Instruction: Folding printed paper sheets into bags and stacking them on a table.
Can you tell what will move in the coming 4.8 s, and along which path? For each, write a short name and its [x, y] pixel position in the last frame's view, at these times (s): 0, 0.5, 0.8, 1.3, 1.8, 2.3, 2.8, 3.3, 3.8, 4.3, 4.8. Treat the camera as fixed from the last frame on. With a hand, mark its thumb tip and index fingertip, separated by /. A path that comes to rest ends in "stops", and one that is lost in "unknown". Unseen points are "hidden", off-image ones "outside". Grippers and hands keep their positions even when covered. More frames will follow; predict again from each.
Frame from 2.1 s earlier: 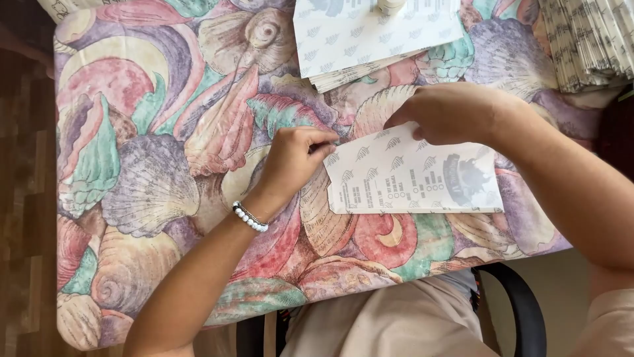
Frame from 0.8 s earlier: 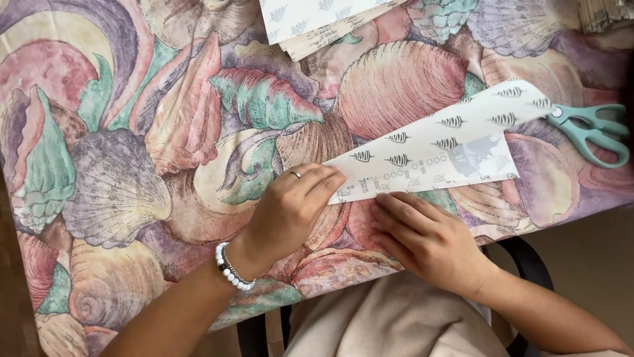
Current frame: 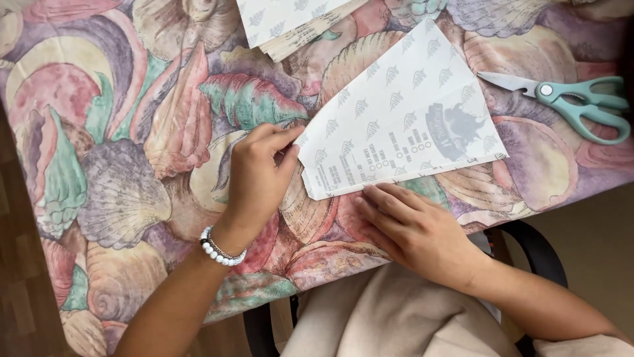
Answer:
leaf-printed white paper sheet: [408, 124] [412, 125] [433, 145] [427, 145] [415, 146] [408, 150] stops
left hand: [296, 148]/[299, 123] [298, 156]/[304, 148] [327, 201]/[334, 190] [322, 202]/[329, 192] [322, 202]/[332, 195] [317, 201]/[339, 193] [325, 198]/[338, 190] [337, 205]/[347, 197] [337, 198]/[349, 192] [341, 200]/[347, 198] [336, 195]/[344, 191]
right hand: [362, 228]/[356, 201] [364, 229]/[358, 202] [365, 227]/[356, 201] [369, 219]/[363, 200] [368, 195]/[358, 186] [433, 180]/[416, 171] [444, 180]/[436, 172] [427, 177]/[414, 174] [449, 175]/[432, 171] [450, 177]/[438, 173] [464, 173]/[461, 165]

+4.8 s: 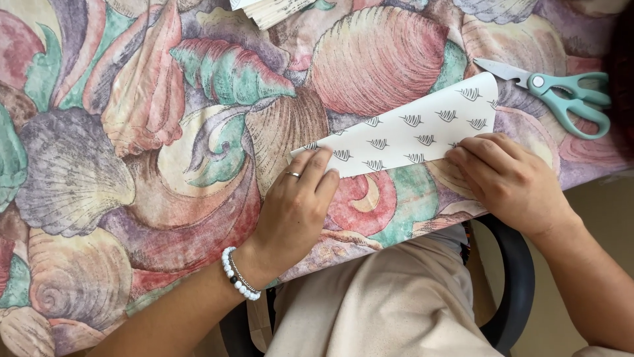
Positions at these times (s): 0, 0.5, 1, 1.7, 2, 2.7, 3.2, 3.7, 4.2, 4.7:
leaf-printed white paper sheet: [404, 133] [412, 130] [406, 132] [408, 132] [408, 133] [414, 125] [404, 132] [409, 127] stops
left hand: [324, 179]/[333, 174] [316, 178]/[335, 174] [306, 180]/[332, 176] [307, 185]/[348, 149] [318, 176]/[349, 153] [330, 181]/[352, 160] [310, 190]/[349, 158] [329, 184]/[369, 163] [326, 180]/[362, 161] [336, 175]/[359, 161]
right hand: [455, 160]/[453, 152] [397, 174]/[386, 173] [450, 160]/[442, 152] [452, 157]/[444, 155] [444, 162]/[445, 156] [364, 162]/[343, 130] [445, 103]/[443, 91] [444, 165]/[436, 156] [472, 158]/[463, 149] [466, 156]/[465, 153]

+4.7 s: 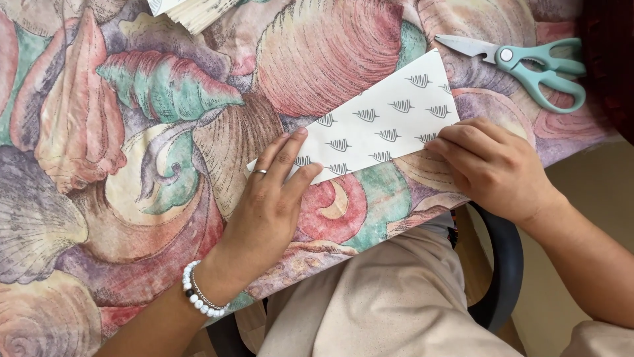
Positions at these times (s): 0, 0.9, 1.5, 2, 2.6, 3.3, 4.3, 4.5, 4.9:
leaf-printed white paper sheet: [367, 124] [354, 127] [368, 124] [365, 124] [352, 129] [356, 135] [357, 158] [355, 10] outside
left hand: [297, 185]/[319, 168] [311, 179]/[321, 154] [309, 184]/[356, 156] [319, 172]/[344, 153] [317, 173]/[338, 151] [266, 201]/[269, 151] [297, 214]/[284, 167] [260, 185]/[240, 134] [262, 183]/[247, 135]
right hand: [434, 147]/[433, 144] [376, 127]/[363, 97] [422, 157]/[407, 154] [451, 148]/[435, 140] [373, 138]/[355, 95] [413, 92]/[412, 69] [347, 116]/[358, 114] outside outside

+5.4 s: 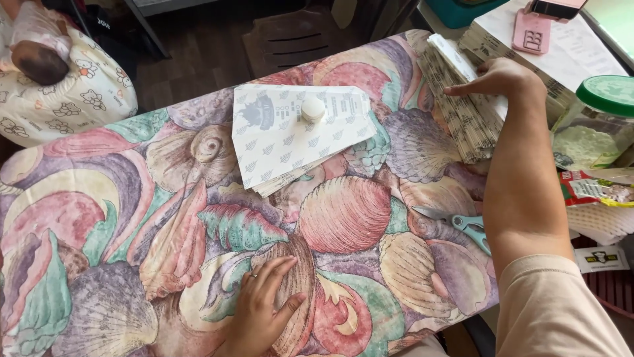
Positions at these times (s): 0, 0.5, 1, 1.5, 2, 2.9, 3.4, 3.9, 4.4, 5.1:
bundle of folded paper bags: [464, 94] [463, 93] [476, 64] [377, 139] [325, 181] [318, 237] [323, 232] [325, 232] [334, 222] [329, 228]
left hand: [302, 296]/[293, 259] [305, 298]/[297, 261] [302, 296]/[295, 260] [363, 238]/[311, 128] [358, 215]/[337, 142] [291, 251]/[248, 201] [299, 262]/[297, 212] [295, 261]/[295, 253] [301, 258]/[308, 251] [309, 257]/[309, 257]
right hand: [445, 94]/[482, 72] [445, 92]/[487, 85] [457, 67]/[487, 39] [346, 191]/[364, 136] [320, 248]/[336, 159] [346, 208]/[326, 200] [361, 255]/[319, 203] [349, 252]/[319, 223] [348, 249]/[350, 246] [348, 253]/[338, 243]

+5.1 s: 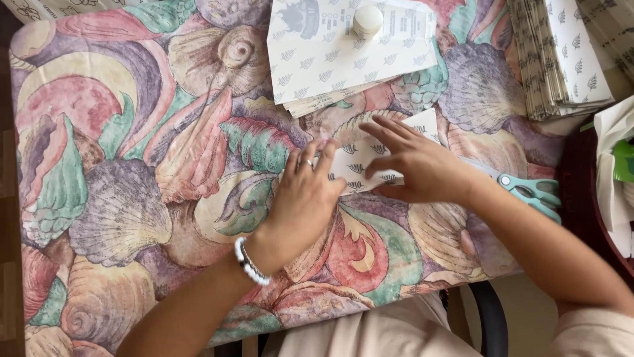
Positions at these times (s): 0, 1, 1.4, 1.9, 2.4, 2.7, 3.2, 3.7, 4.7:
bundle of folded paper bags: [367, 161] [371, 160] [372, 159] [372, 160] [370, 162] [372, 161] [371, 158] [371, 164] [387, 90]
left hand: [335, 191]/[334, 192] [325, 201]/[328, 189] [336, 225]/[361, 187] [338, 218]/[357, 188] [346, 225]/[367, 186] [346, 222]/[366, 189] [331, 203]/[339, 199] [328, 208]/[329, 185] [411, 132]/[392, 127]
right hand: [377, 195]/[368, 183] [406, 189]/[400, 179] [416, 187]/[411, 184] [438, 180]/[428, 180] [434, 189]/[414, 181] [437, 192]/[408, 183] [385, 195]/[396, 179] [385, 202]/[353, 138] [392, 138]/[387, 130]

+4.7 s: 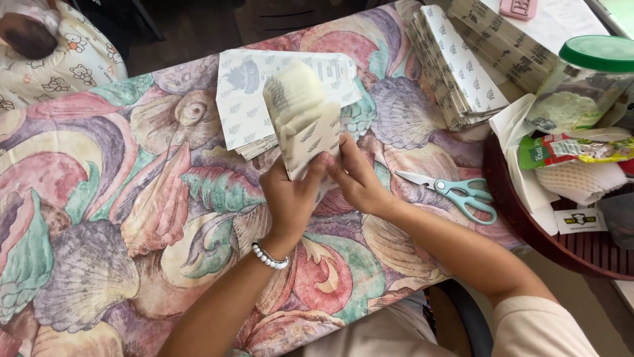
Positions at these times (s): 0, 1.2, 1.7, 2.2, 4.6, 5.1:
bundle of folded paper bags: [305, 124] [459, 62] [449, 60] [446, 56] [457, 48] [457, 48]
left hand: [329, 154]/[318, 153] [324, 178]/[316, 154] [326, 179]/[317, 154] [331, 182]/[316, 148] [323, 183]/[320, 156] [323, 183]/[320, 155]
right hand: [319, 161]/[315, 156] [446, 44]/[483, 37] [428, 72]/[468, 58] [421, 64]/[460, 59] outside unknown

